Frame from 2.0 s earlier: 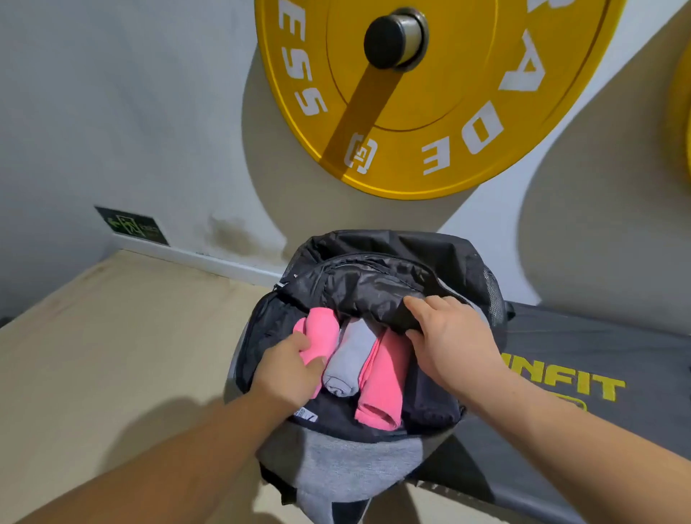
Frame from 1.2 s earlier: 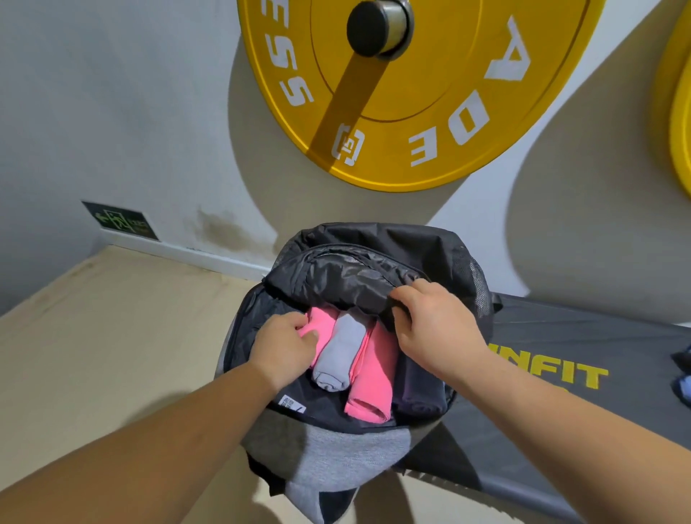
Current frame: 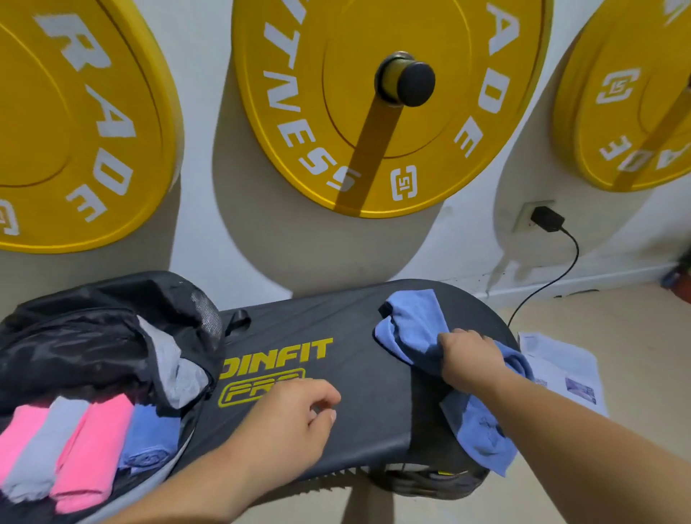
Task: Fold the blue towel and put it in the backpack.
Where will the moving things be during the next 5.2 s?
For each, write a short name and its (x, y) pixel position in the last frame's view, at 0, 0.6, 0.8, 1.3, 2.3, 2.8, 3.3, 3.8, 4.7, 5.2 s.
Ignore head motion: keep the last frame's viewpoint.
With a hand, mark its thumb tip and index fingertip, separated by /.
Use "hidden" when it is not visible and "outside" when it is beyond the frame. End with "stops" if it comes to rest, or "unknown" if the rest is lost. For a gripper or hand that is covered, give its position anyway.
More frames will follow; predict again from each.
blue towel: (453, 373) (172, 435) (99, 510) (229, 506) (198, 515) (216, 491) (234, 488) (211, 510) (212, 514) (192, 496)
left hand: (332, 408)/(342, 402) (207, 347)/(213, 384) (150, 358)/(152, 358) (198, 369)/(198, 384) (226, 425)/(210, 425) (157, 461)/(126, 450) (162, 429)/(139, 455) (220, 408)/(240, 346) (211, 402)/(209, 366) (224, 389)/(216, 356)
right hand: (451, 359)/(446, 351) (215, 341)/(240, 326) (195, 388)/(193, 376) (226, 396)/(283, 418) (236, 375)/(264, 384) (364, 332)/(365, 341) (378, 327)/(388, 354) (240, 375)/(253, 394) (246, 376)/(262, 391) (227, 377)/(238, 388)

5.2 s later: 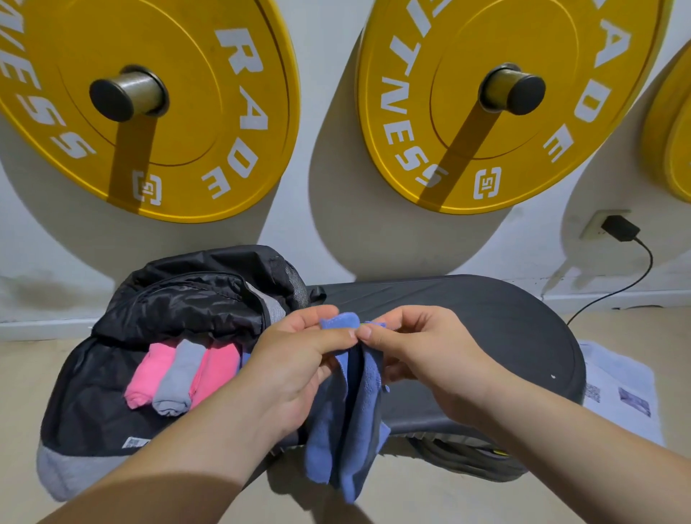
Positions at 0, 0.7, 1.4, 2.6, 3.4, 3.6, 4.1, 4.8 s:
blue towel: (348, 411) (356, 421) (349, 402) (328, 387) (345, 388) (365, 385) (400, 424) (393, 329)
left hand: (354, 340)/(342, 315) (355, 332)/(357, 315) (331, 302)/(356, 279) (262, 290)/(277, 273) (259, 294)/(276, 278) (263, 307)/(280, 293) (287, 323)/(306, 310) (310, 288)/(322, 286)
right hand: (363, 330)/(369, 340) (365, 329)/(366, 341) (370, 373)/(368, 373) (445, 387)/(462, 384) (463, 375)/(489, 379) (490, 339)/(513, 343) (514, 320)/(510, 299) (469, 293)/(466, 292)

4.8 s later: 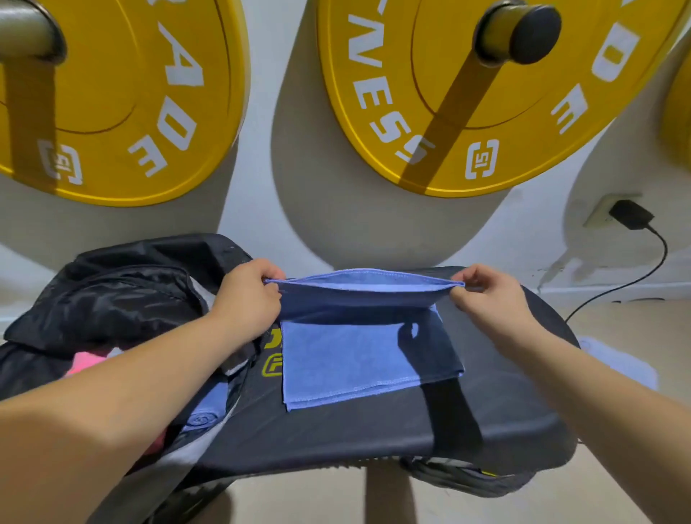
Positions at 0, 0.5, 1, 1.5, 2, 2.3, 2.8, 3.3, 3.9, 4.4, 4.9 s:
blue towel: (365, 335) (371, 354) (372, 353) (369, 356) (382, 337) (392, 347) (392, 348) (384, 354) (382, 357) (379, 354) (378, 349)
left hand: (267, 286)/(281, 284) (288, 392)/(299, 393) (304, 337)/(309, 325) (300, 329)/(301, 328) (338, 250)/(349, 233) (365, 332)/(364, 331) (379, 413)/(390, 402) (369, 416)/(376, 410) (366, 417)/(374, 410) (347, 427)/(360, 428) (345, 415)/(367, 394)
right hand: (457, 292)/(453, 290) (480, 360)/(464, 361) (439, 321)/(435, 308) (418, 323)/(419, 318) (428, 373)/(442, 400) (443, 384)/(466, 400) (448, 398)/(470, 416) (419, 415)/(414, 403) (411, 427)/(413, 415) (408, 391)/(419, 388) (428, 427)/(428, 417)

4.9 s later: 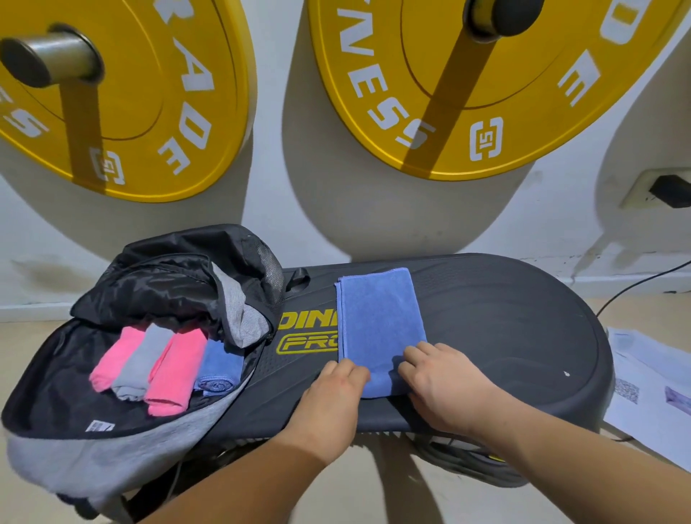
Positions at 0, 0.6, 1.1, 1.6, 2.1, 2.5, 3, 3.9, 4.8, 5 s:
blue towel: (380, 330) (380, 347) (379, 343) (375, 350) (365, 354) (357, 348) (362, 349) (356, 355) (50, 378) (32, 374)
left hand: (346, 390)/(369, 371) (338, 385)/(345, 382) (345, 385)/(355, 378) (340, 385)/(353, 378) (345, 383)/(356, 382) (362, 393)/(357, 381) (337, 363)/(342, 359) (340, 365)/(329, 353) (26, 384)/(7, 378) (14, 377)/outside
right hand: (428, 406)/(427, 396) (409, 369)/(410, 371) (409, 411)/(418, 393) (396, 365)/(399, 363) (407, 400)/(406, 377) (384, 350)/(382, 341) (384, 359)/(376, 330) (352, 333)/(366, 328) (134, 327)/(149, 300) (149, 325)/(159, 291)

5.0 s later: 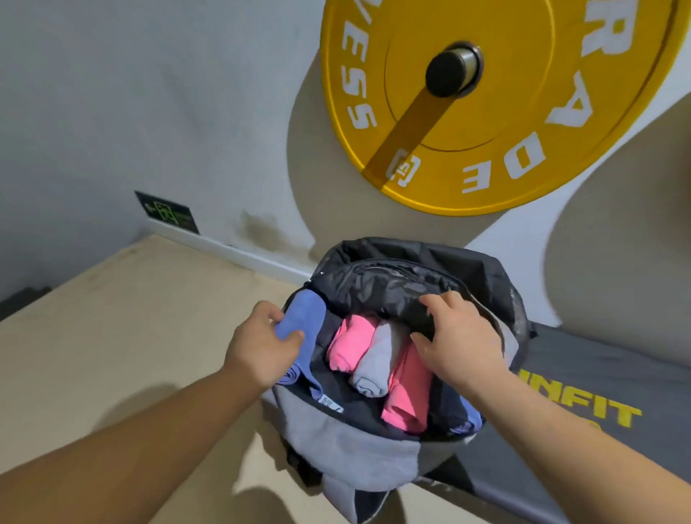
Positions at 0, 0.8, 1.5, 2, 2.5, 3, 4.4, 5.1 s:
grey and black backpack: (394, 367) (399, 367) (399, 361) (391, 363) (401, 355) (397, 353) (397, 354) (395, 362)
blue towel: (300, 335) (354, 321) (325, 326) (315, 327) stops
rolled grey towel: (379, 360) (379, 360) (379, 360) (379, 360) (379, 360) (379, 360) (394, 321) (387, 342)
rolled blue towel: (453, 411) (453, 411) (453, 411) (453, 411) (464, 385) (466, 348) (469, 340) hidden
left hand: (297, 334)/(283, 326) (358, 328)/(348, 331) (318, 324)/(306, 333) (396, 347)/(407, 338) (466, 406)/(450, 384) (450, 338)/(456, 338) (418, 337)/(419, 349) (390, 378)/(388, 345)
right hand: (412, 334)/(423, 304) (357, 301)/(352, 315) (447, 319)/(453, 306) (455, 332)/(460, 308) (482, 330)/(493, 328) (490, 303)/(496, 296) (482, 303)/(488, 301) (437, 355)/(449, 322)

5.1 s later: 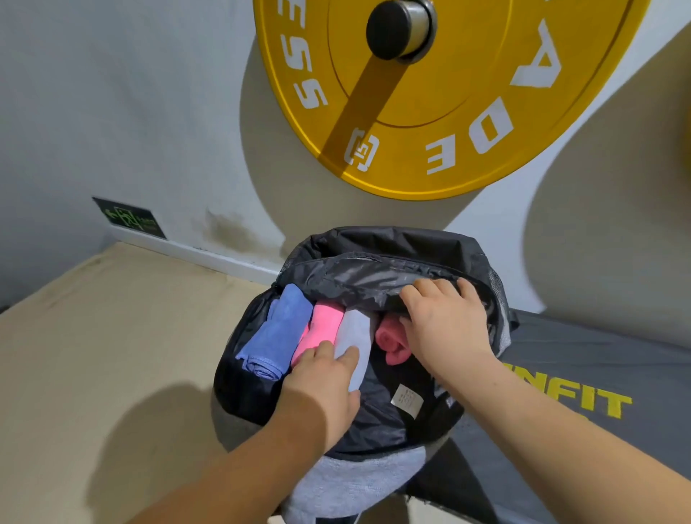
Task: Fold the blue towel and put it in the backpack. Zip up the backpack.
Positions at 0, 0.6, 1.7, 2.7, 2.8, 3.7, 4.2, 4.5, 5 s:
grey and black backpack: (362, 367) (362, 352) (364, 358) (372, 348) (373, 349) (349, 367) (357, 361) (370, 334) (359, 333)
blue towel: (275, 333) (275, 333) (277, 312) (301, 308) (303, 309) (286, 319) hidden hidden hidden
rolled grey towel: (353, 346) (368, 315) (356, 320) (356, 320) (356, 320) (356, 320) hidden hidden hidden
left hand: (357, 386)/(355, 348) (366, 325)/(365, 300) (314, 333)/(316, 312) (299, 305)/(293, 291) (296, 306)/(292, 287) (246, 340)/(254, 322) (193, 321)/(223, 312) (246, 305)/(270, 284) (260, 308)/(269, 308)
right hand: (408, 356)/(420, 318) (426, 280)/(426, 279) (391, 290)/(393, 282) (373, 277)/(380, 280) (373, 280)/(379, 281) (426, 291)/(407, 281) (336, 336)/(333, 330) (255, 338)/(245, 322) (261, 319)/(269, 303)

